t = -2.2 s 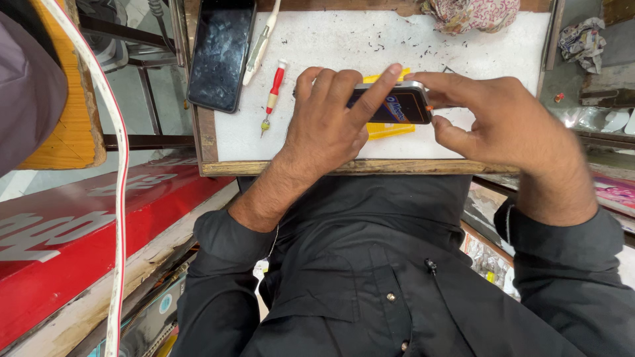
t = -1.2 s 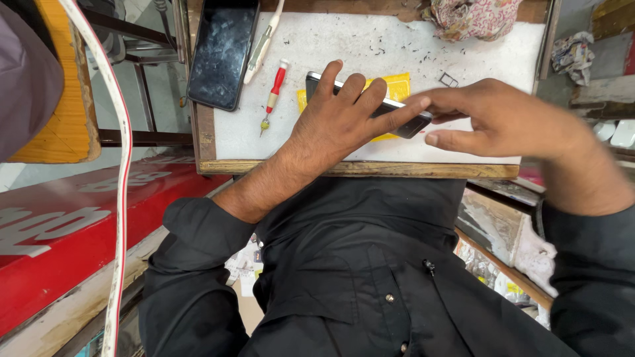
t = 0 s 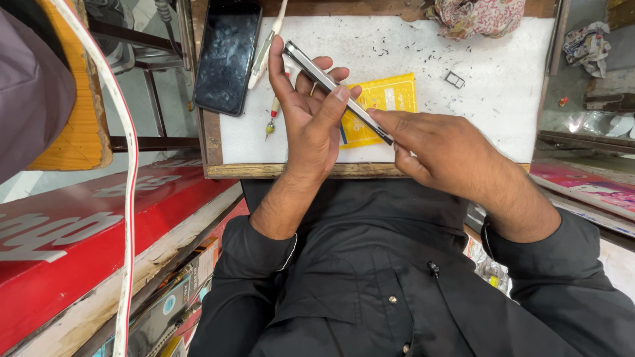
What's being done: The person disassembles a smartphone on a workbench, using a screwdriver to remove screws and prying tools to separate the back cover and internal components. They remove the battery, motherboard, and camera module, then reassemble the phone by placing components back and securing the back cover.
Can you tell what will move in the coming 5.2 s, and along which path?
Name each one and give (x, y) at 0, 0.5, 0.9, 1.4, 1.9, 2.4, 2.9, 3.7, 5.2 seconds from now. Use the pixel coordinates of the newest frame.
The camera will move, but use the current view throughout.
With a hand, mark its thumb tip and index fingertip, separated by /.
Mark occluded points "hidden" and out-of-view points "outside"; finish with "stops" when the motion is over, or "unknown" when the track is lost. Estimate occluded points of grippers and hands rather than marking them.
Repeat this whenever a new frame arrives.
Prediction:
smartphone body with blue circuit board: (337, 93) (353, 96) (353, 94) (351, 102) (358, 122) (359, 122) (364, 114) (364, 116) (367, 108)
hollow rectangular phone frame: (339, 91) (355, 94) (355, 89) (359, 95) (359, 120) (359, 120) (370, 63) (366, 59) (366, 59)
black motherboard cover: hidden hidden hidden hidden (384, 118) (379, 119) (391, 112) (395, 103) (403, 110)
white phone battery with yellow edges: hidden hidden hidden (339, 91) (342, 123) (342, 122) (343, 118) (362, 118) (346, 105)
left hand: (342, 95)/(279, 44) (375, 115)/(305, 56) (380, 117)/(311, 65) (368, 126)/(295, 58) (330, 154)/(310, 105) (333, 153)/(320, 104) (303, 85)/(301, 60) (350, 127)/(350, 108) (391, 119)/(386, 113)
right hand: (399, 148)/(375, 113) (397, 144)/(380, 103) (390, 129)/(386, 103) (378, 160)/(380, 50) (396, 146)/(358, 89) (387, 149)/(363, 89) (433, 118)/(435, 107) (394, 120)/(403, 118) (404, 146)/(427, 83)

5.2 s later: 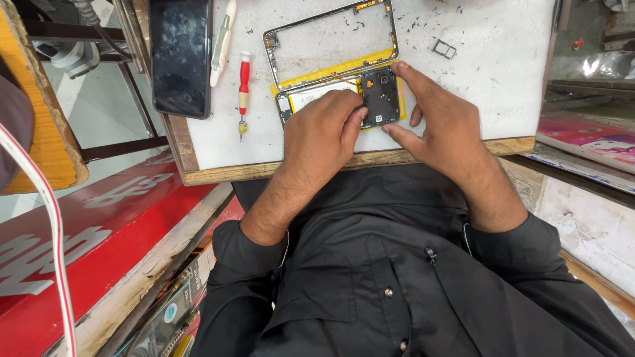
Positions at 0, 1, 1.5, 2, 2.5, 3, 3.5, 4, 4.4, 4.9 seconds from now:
smartphone body with blue circuit board: (339, 99) (338, 101) (341, 105) (338, 105) (330, 106) (307, 109) (306, 109) (306, 108) (337, 103) (335, 106)
black motherboard cover: (378, 98) (376, 101) (374, 103) (381, 100) (392, 100) hidden hidden hidden (385, 102) (462, 62)
red precision screwdriver: (244, 95) (244, 95) (246, 80) (346, 101) (381, 94) hidden hidden hidden (368, 97) (246, 102)
white phone battery with yellow edges: (316, 98) (313, 100) (320, 111) (323, 121) (306, 106) (299, 108) (301, 108) (301, 107) (325, 111) (326, 110)
left hand: (365, 110)/(359, 104) (363, 109)/(355, 102) (265, 87)/(240, 67) (354, 106)/(332, 69) (387, 99)/(378, 65) (398, 108)/(410, 89) (394, 108)/(422, 85) (396, 108)/(425, 82) (364, 93)/(336, 68) (254, 90)/(201, 68)
right hand: (385, 134)/(400, 65) (381, 131)/(380, 64) (382, 126)/(385, 73) (381, 122)/(393, 65) (380, 124)/(397, 60) (377, 124)/(401, 56) (379, 127)/(395, 55) (381, 125)/(400, 52) (385, 126)/(419, 45) (460, 91)/(482, 38)

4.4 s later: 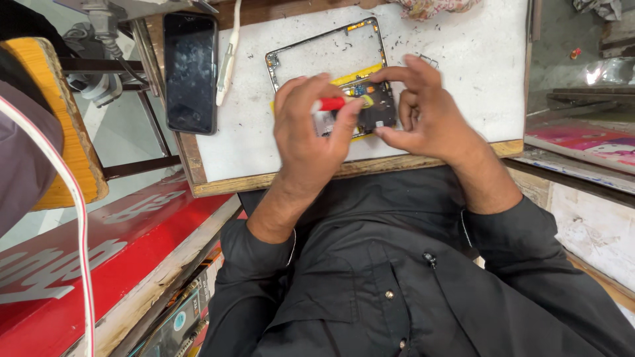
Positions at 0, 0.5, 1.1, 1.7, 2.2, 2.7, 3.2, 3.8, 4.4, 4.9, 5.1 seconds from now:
smartphone body with blue circuit board: (337, 113) (335, 116) (335, 116) (335, 116) (332, 117) (334, 115) (335, 115) (334, 124) (332, 124) (361, 112) (364, 114)
black motherboard cover: (376, 109) (449, 69) stops
red precision screwdriver: (343, 102) (241, 112) (215, 123) stops
white phone battery with yellow edges: (325, 121) (326, 120) (326, 120) (326, 120) (323, 120) (322, 118) (322, 119) (326, 128) (325, 130) (355, 133) (359, 133)
left hand: (356, 102)/(326, 80) (256, 103)/(208, 85) (246, 120)/(227, 83) (264, 109)/(268, 90) (270, 108)/(274, 92) (282, 105)/(277, 98) (287, 81)/(273, 56) (313, 143)/(297, 102) (320, 140)/(307, 111) (341, 140)/(338, 127) (350, 135)/(345, 124)
right hand: (382, 133)/(407, 56) (452, 97)/(467, 47) (360, 101)/(361, 93) (364, 85)/(363, 78) (358, 101)/(360, 90) (386, 75)/(385, 65) (434, 108)/(435, 102) (371, 140)/(373, 109) (369, 144)/(371, 110) (416, 80)/(362, 48) (415, 65)/(354, 42)

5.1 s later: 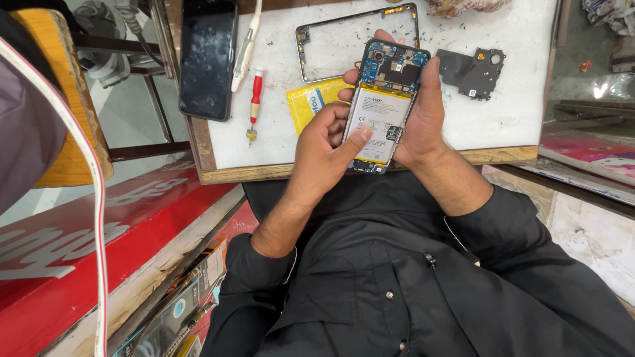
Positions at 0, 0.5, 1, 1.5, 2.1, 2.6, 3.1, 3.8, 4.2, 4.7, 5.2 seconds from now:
smartphone body with blue circuit board: (383, 107) (387, 98) (387, 93) (390, 91) (392, 91) (389, 93) (388, 92) (391, 90) (387, 97) (384, 101) (390, 103)
white phone battery with yellow edges: (377, 126) (377, 110) (377, 106) (379, 106) (382, 104) (382, 104) (381, 103) (384, 103) (381, 106) (378, 110) (371, 111)
left hand: (367, 127)/(362, 116) (403, 141)/(384, 120) (385, 138)/(387, 119) (393, 143)/(393, 130) (387, 127)/(381, 116) (386, 131)/(381, 125) (394, 136)/(379, 127) (391, 131)/(378, 120) (395, 136)/(388, 131) (396, 139)/(388, 136) (372, 145)/(362, 147)
right hand: (441, 59)/(378, 33) (446, 64)/(392, 27) (452, 68)/(399, 31) (459, 73)/(407, 31) (454, 77)/(406, 31) (453, 75)/(404, 27) (450, 72)/(398, 31) (453, 69)/(400, 25) (448, 72)/(394, 30) (442, 75)/(388, 37) (446, 63)/(388, 41)

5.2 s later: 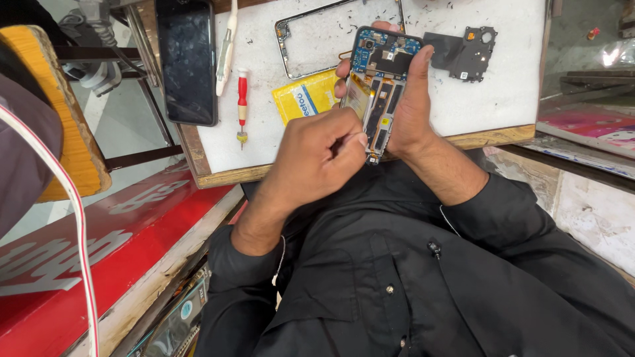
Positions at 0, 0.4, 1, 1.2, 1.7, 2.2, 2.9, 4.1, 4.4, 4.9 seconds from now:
smartphone body with blue circuit board: (379, 94) (375, 98) (382, 92) (382, 93) (385, 86) (346, 96) (364, 87) (347, 91) (343, 89) (359, 95)
white phone battery with yellow edges: (357, 104) (320, 107) (265, 111) (220, 123) (239, 116) (230, 125) stops
left hand: (360, 139)/(351, 141) (305, 117)/(290, 115) (263, 114)/(255, 94) (219, 126)/(209, 99) (271, 136)/(252, 111) (301, 99)/(310, 79) (352, 88)/(367, 72) (328, 137)/(325, 81) (327, 137)/(333, 77) (338, 136)/(325, 76)
right hand: (434, 50)/(374, 30) (430, 50)/(371, 32) (443, 43)/(379, 24) (445, 43)/(378, 24) (453, 42)/(376, 43) (452, 71)/(436, 34) (403, 104)/(399, 96) (410, 103)/(401, 97) (424, 99)/(414, 90) (424, 103)/(448, 51)

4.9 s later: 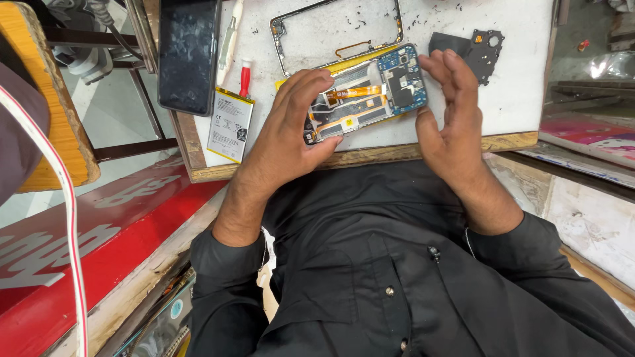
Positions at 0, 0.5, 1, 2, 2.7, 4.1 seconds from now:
smartphone body with blue circuit board: (362, 96) (356, 94) (349, 93) (371, 73) (207, 76) (350, 112)
phone display panel with orange back: hidden (420, 75) (414, 83) (348, 122) (362, 92) hidden
left hand: (339, 137)/(329, 76) (330, 145)/(301, 85) (329, 147)/(295, 84) (344, 145)/(286, 75) (248, 149)/(121, 122) (328, 161)/(300, 96)
right hand: (425, 106)/(451, 55) (338, 121)/(330, 90) (311, 115)/(308, 89) (316, 124)/(313, 92) (377, 111)/(368, 79) (453, 53)/(418, 41)

